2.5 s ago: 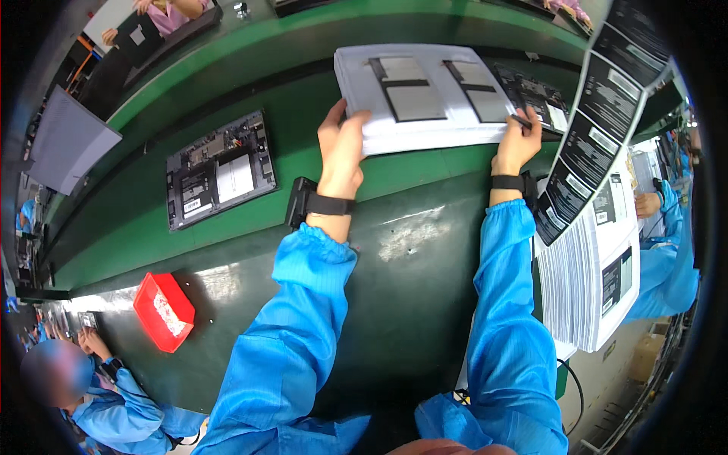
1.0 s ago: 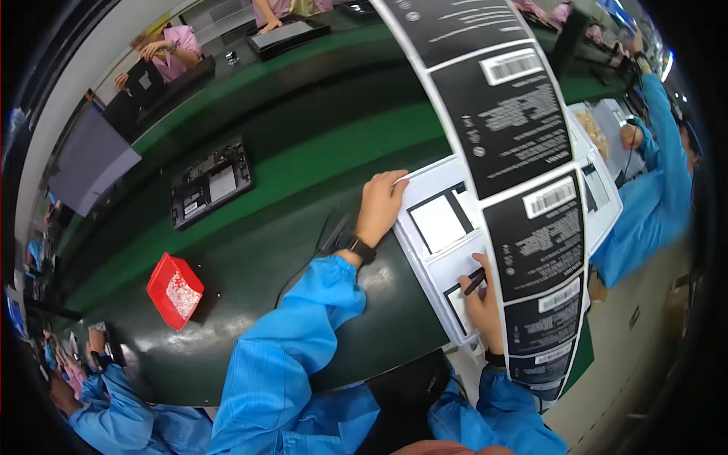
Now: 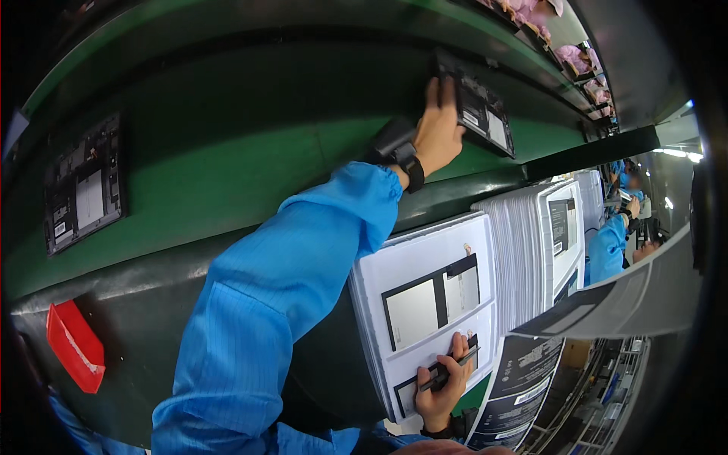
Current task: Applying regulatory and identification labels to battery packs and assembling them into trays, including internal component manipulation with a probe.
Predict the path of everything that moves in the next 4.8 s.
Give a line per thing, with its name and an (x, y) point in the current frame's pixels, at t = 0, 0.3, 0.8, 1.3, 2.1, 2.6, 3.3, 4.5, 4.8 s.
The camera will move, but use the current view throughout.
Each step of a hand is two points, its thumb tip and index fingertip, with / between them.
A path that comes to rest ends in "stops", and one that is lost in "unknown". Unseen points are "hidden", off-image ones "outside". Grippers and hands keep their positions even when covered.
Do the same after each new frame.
stack of white battery trays: (430, 324) (417, 321) (320, 413) stops
black tweezers: (448, 370) (430, 368) outside outside outside (291, 429) (303, 432) (288, 433) (305, 437)
open tablet chassis: (475, 105) (455, 117) (185, 330) (240, 426) (239, 408) (268, 445) outside (254, 453) (252, 452)
left hand: (468, 125)/(447, 78) (414, 87)/(413, 79) (120, 361)/(96, 314) (175, 408)/(147, 376) (219, 379)/(201, 351) (245, 415)/(232, 397) (250, 420)/(246, 415) (239, 420)/(238, 418) (246, 419)/(244, 417)
right hand: (420, 369)/(437, 361) (418, 363)/(434, 348) outside outside outside (277, 433)/(272, 422) (279, 433)/(279, 423) (260, 427)/(262, 419) (278, 431)/(280, 421)

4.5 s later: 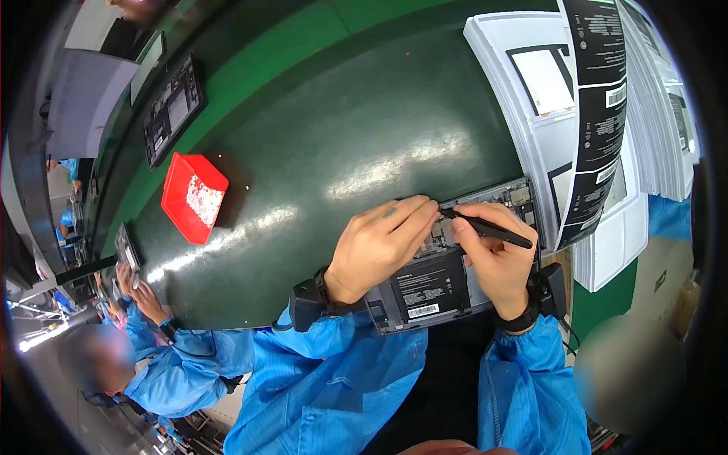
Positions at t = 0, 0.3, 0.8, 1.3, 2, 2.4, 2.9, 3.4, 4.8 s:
black tweezers: (489, 229) (508, 230) (501, 220) (503, 218) (500, 219) (499, 216) (501, 220) (498, 219) (511, 230)
left hand: (429, 221)/(432, 207) (439, 216)/(441, 205) (447, 213)/(446, 204) (439, 221)/(437, 209) (436, 209)/(429, 198) (427, 235)/(441, 209) (421, 236)/(443, 208) (422, 234)/(444, 209) (393, 242)/(395, 218)
right hand: (456, 223)/(461, 209) (479, 225)/(483, 208) (477, 217)/(479, 200) (478, 218)/(479, 201) (472, 216)/(473, 201) (470, 212)/(472, 197) (474, 215)/(475, 200) (471, 217)/(472, 200) (480, 229)/(483, 212)

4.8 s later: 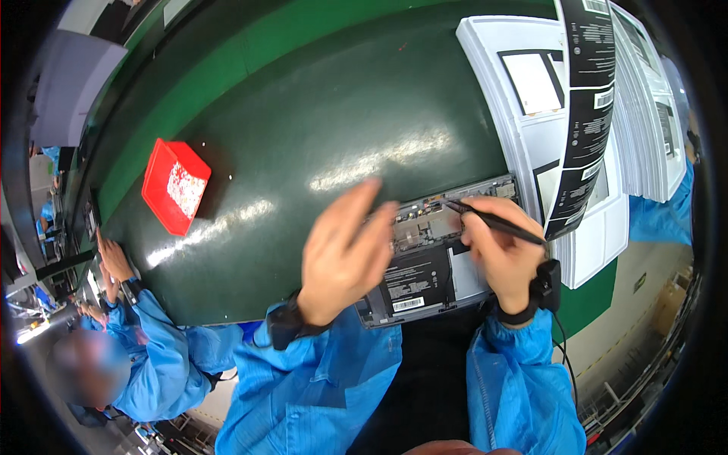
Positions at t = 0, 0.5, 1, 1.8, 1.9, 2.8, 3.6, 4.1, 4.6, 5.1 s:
stack of white battery trays: (532, 139) (532, 139) (532, 139) (594, 135) (596, 133) (479, 146) stops
black tweezers: (498, 223) (530, 253) (482, 205) hidden hidden (377, 190) (377, 190) (377, 190) (292, 190) (236, 191)
open tablet chassis: (430, 253) (428, 253) (337, 88) outside stops
strip of black labels: (589, 114) (589, 114) (589, 114) (542, 50) (538, 42) (584, 94) (587, 90) (622, 27) stops
black barcode label: hidden hidden hidden (546, 227) (546, 227) (571, 233) (654, 261) (534, 181) (479, 109) (453, 103)
left hand: (379, 234)/(382, 210) (361, 290)/(334, 240) (248, 130)/(256, 113) (517, 194)/(537, 159) (518, 197)/(534, 161) (588, 169)/(594, 177) (583, 159)/(556, 193) (521, 189)/(517, 176) (413, 235)/(408, 221) (253, 223)/(254, 212)
right hand: (467, 222)/(470, 206) (500, 248)/(507, 235) (467, 228)/(477, 190) (562, 207)/(573, 194) (569, 212)/(573, 208) (602, 218)/(611, 204) (664, 268)/(664, 266) (560, 218)/(561, 199) (509, 107)/(504, 112) (486, 102)/(484, 107)

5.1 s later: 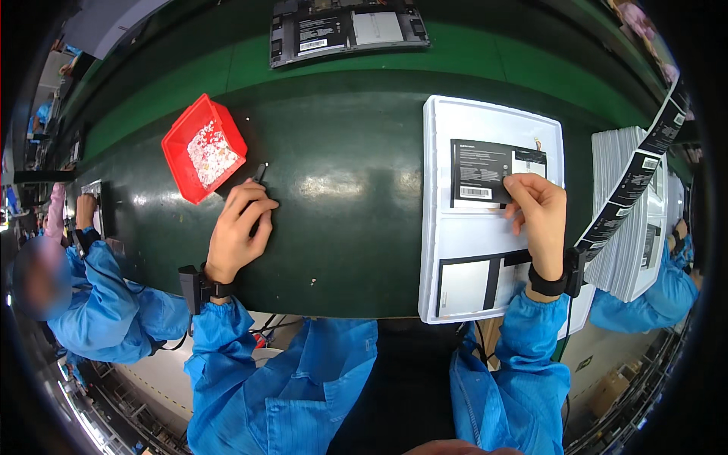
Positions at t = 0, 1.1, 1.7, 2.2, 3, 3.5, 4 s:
black tweezers: (259, 176) (246, 205) stops
strip of black labels: (639, 171) (639, 171) (616, 169) (622, 191) (614, 188) stops
black barcode label: hidden hidden (574, 262) (571, 266) (470, 284) (465, 290) (460, 285)
left hand: (266, 212)/(272, 203) (487, 229)/(495, 172) (605, 240)/(607, 230) (603, 252)/(599, 245) (480, 280)/(482, 274) (425, 274)/(438, 257) (404, 269)/(429, 263)
right hand: (508, 181)/(504, 184) (579, 276)/(570, 276) (597, 259)/(603, 254) (596, 270)/(601, 267) (526, 286)/(537, 271) (493, 294)/(490, 291) (485, 291)/(482, 288)

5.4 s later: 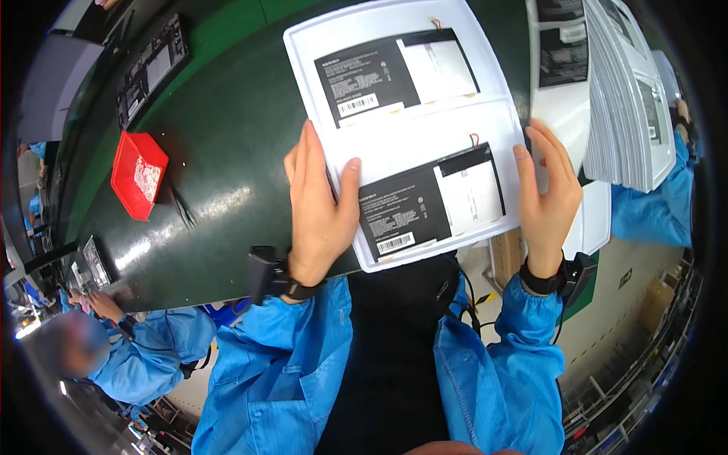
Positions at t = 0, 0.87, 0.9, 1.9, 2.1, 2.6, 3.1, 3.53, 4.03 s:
white tray with two batteries: (412, 127) (430, 103) (406, 105) (261, 149) stops
strip of black labels: (561, 63) (561, 63) (561, 63) (594, 15) (592, 8) outside outside stops
black barcode label: hidden hidden hidden (622, 131) (622, 122) hidden (443, 162) (426, 67) (426, 69)
left hand: (351, 163)/(312, 118) (334, 134)/(324, 106) (313, 139)/(306, 113) (636, 74)/(627, 58) (633, 69)/(625, 49) (581, 23)/(572, 27) (434, 151)/(446, 121) (346, 92)/(370, 57) (353, 93)/(379, 63)
right hand: (523, 151)/(530, 136) (559, 154)/(562, 130) (541, 154)/(545, 128) (644, 138)/(660, 126) (645, 114)/(653, 102) unknown

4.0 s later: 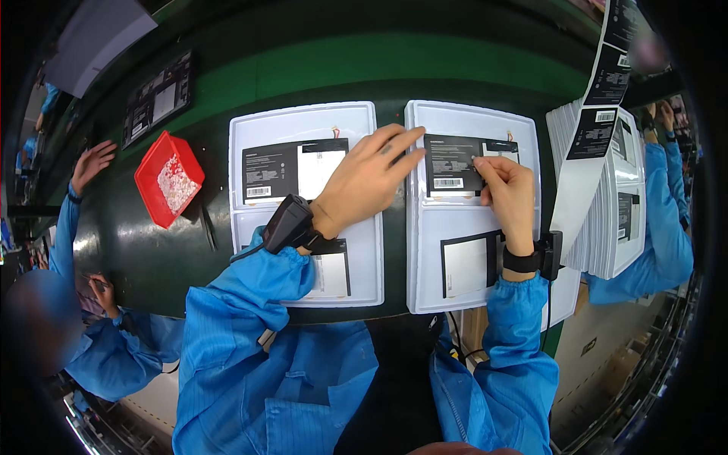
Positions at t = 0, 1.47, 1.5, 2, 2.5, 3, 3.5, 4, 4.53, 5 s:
strip of black labels: (597, 119) (542, 184) (540, 186) (532, 184) (528, 184) (537, 168) (541, 178) (572, 198) stops
black barcode label: hidden (534, 283) (534, 283) (526, 288) (527, 293) (524, 281) (593, 322) (432, 313) (464, 263) (462, 263)
left hand: (391, 171)/(421, 153) (541, 266)/(545, 259) (539, 268)/(543, 258) (535, 270)/(542, 255) (537, 252)/(541, 241) (540, 252)/(544, 240) (531, 260)/(520, 250) (427, 307)/(425, 300) (415, 276)/(428, 259) (416, 275)/(436, 261)
right hand: (478, 161)/(476, 164) (546, 301)/(559, 287) (547, 300)/(559, 286) (546, 280)/(554, 276) (558, 302)/(568, 300) (548, 272)/(559, 263) (601, 327)/(605, 322) (465, 315)/(479, 290) (489, 262)/(487, 259) (485, 262)/(483, 258)

